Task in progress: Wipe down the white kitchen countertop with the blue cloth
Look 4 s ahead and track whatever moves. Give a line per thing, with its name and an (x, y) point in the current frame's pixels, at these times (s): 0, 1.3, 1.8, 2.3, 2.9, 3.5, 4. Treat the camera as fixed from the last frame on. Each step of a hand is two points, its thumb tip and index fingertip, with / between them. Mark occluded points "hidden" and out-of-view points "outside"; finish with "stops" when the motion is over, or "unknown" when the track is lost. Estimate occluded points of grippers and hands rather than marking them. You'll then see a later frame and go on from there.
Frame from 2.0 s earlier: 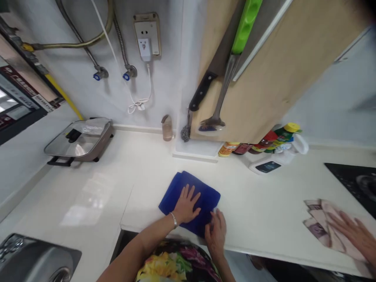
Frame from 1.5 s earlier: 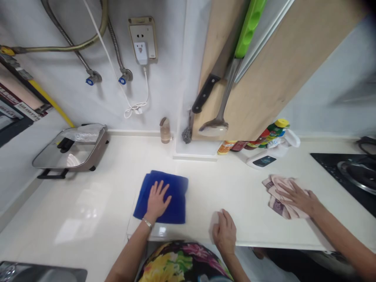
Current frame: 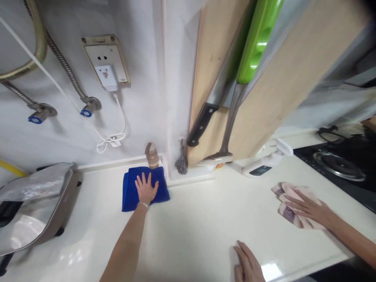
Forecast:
blue cloth: (145, 187) (203, 254) (259, 246) (240, 203) (206, 226) (231, 266) (215, 254)
left hand: (156, 182)/(149, 174) (193, 263)/(194, 243) unknown
right hand: (239, 265)/(235, 248) (213, 258)/(202, 241) (266, 246)/(254, 229) (240, 202)/(239, 190) (200, 228)/(201, 210) (230, 278)/(221, 255) (211, 258)/(209, 237)

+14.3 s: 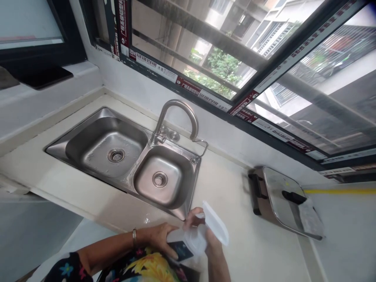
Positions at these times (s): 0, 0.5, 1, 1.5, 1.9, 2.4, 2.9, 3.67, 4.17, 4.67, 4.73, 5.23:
white spray bottle with dark label: (191, 241) (190, 243) (198, 252) (191, 252) (180, 242) (213, 217) (220, 210) (214, 249) outside outside outside outside
left hand: (176, 266)/(179, 246) (176, 266)/(183, 246) (185, 277)/(189, 265) (178, 277)/(185, 258) (170, 273)/(179, 247) (204, 230)/(205, 214) (213, 217)/(212, 208) (213, 255)/(209, 244) outside outside outside outside

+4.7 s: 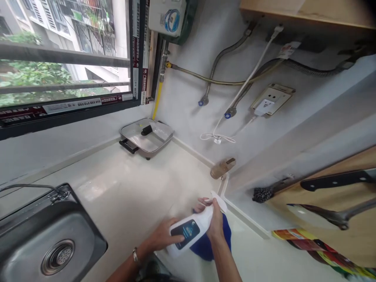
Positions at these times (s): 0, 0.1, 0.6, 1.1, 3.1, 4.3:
blue cloth: (214, 238) (214, 238) (214, 238) (214, 238) (214, 238) (203, 236)
white spray bottle with dark label: (192, 229) (193, 233) (200, 276) outside (309, 274) (309, 274)
left hand: (184, 240)/(184, 226) (187, 249)/(186, 234) outside outside (186, 256)/(182, 246) (115, 238)/(118, 238)
right hand: (213, 197)/(205, 199) (209, 200)/(202, 201) (162, 247)/(162, 251) (188, 244)/(186, 241) (274, 276)/(286, 273) (202, 228)/(211, 219)

